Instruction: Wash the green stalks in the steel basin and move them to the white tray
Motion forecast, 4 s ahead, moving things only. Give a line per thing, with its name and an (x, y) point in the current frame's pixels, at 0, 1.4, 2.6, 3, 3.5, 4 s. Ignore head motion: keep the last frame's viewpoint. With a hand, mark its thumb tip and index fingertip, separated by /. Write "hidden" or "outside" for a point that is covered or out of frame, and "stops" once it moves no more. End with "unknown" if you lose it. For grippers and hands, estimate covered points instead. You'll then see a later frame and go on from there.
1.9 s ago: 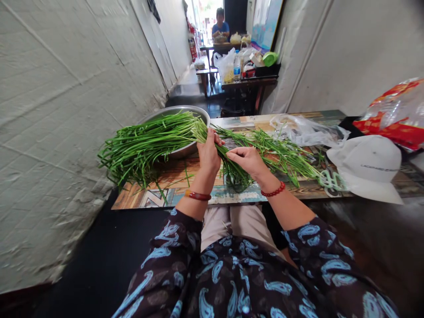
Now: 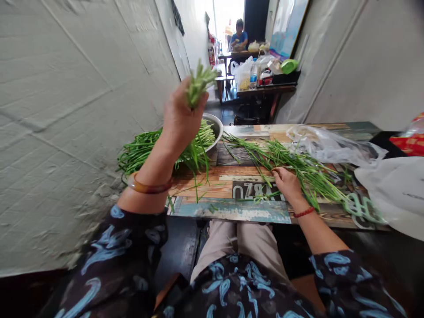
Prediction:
pile of green stalk scraps: (291, 165) (279, 159) (247, 159) stops
translucent white plastic bag: (331, 147) (331, 147) (331, 147) (331, 147) (320, 137) (269, 163)
pale green-handled scissors: (359, 206) (359, 206) (327, 185) (339, 187) (344, 191) (349, 196)
left hand: (206, 97)/(200, 100) (196, 190)/(187, 179) (260, 191)/(262, 175) (260, 191)/(261, 176) (259, 187)/(259, 170) (251, 165)/(245, 156)
right hand: (275, 173)/(273, 171) (301, 171)/(312, 163) (328, 191)/(324, 183) (343, 193)/(334, 182) (327, 152)/(318, 142) (264, 205)/(255, 191)

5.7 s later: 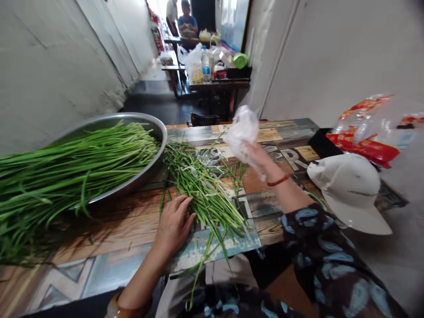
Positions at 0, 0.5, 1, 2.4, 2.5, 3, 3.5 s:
pile of green stalk scraps: (202, 187) (202, 187) (201, 194) (206, 195) (209, 191) (214, 182) (196, 177)
translucent white plastic bag: (242, 133) hidden hidden (204, 186) (206, 183) (210, 160) (187, 149)
left hand: (192, 212)/(193, 199) (192, 215)/(194, 200) (194, 218)/(197, 202) (179, 187)/(200, 176) (182, 182)/(202, 173) (214, 168)/(214, 168) (198, 153)/(193, 154)

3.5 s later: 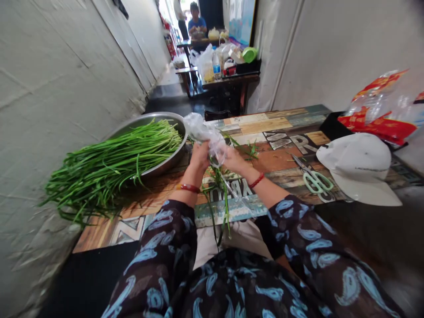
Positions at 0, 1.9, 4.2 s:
pile of green stalk scraps: (213, 157) (203, 172) (213, 156)
translucent white plastic bag: (205, 135) (185, 160) (200, 154)
right hand: (215, 154)/(209, 148) (198, 174)/(198, 152) (223, 162)/(215, 149)

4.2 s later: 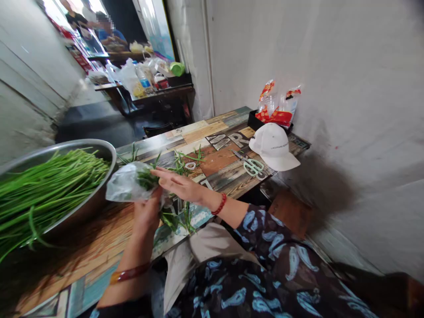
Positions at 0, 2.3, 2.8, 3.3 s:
pile of green stalk scraps: (147, 179) (131, 192) (136, 198) (158, 191)
translucent white plastic bag: (129, 183) (109, 198) (115, 202) (135, 210)
pale green-handled scissors: (250, 165) (243, 163) (265, 156) (264, 156)
left hand: (162, 186)/(157, 181) (145, 197)/(136, 198) (140, 202)/(137, 199) (177, 202)/(187, 198)
right hand: (156, 182)/(147, 172) (249, 169)/(246, 163) (268, 156)/(267, 155) (168, 233)/(169, 185)

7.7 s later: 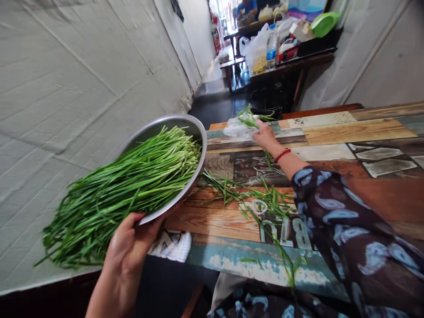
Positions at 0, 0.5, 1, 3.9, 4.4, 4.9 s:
steel basin of green stalks: (159, 170) (154, 141) (189, 119) (209, 148) stops
pile of green stalk scraps: (250, 119) (212, 183) hidden (98, 221) (149, 223) hidden
translucent white plastic bag: (241, 128) (192, 182) hidden (93, 217) (144, 222) hidden
left hand: (148, 215)/(152, 195) (132, 193)/(133, 174) (170, 150)/(176, 141) (117, 231)/(114, 223) (152, 232)/(152, 231) (161, 210)/(161, 208)
right hand: (253, 136)/(249, 123) (210, 172)/(195, 167) unknown

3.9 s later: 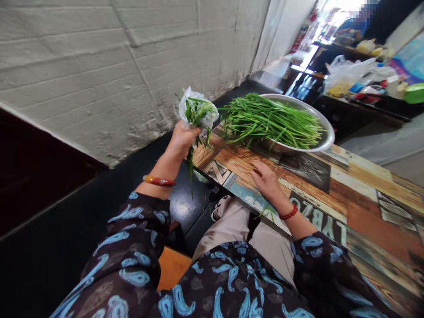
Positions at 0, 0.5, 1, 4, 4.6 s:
pile of green stalk scraps: (197, 113) (183, 147) hidden hidden hidden
translucent white plastic bag: (197, 108) (180, 144) hidden hidden hidden
small blue cloth: hidden hidden hidden (291, 138) outside
left hand: (204, 130)/(201, 123) (182, 156)/(182, 154) (199, 144)/(197, 143) (289, 141)/(284, 141) (249, 167)/(247, 154)
right hand: (250, 172)/(247, 163) (243, 171)/(241, 161) (242, 167)/(240, 156) (312, 153)/(310, 156) (398, 274)/(417, 284)

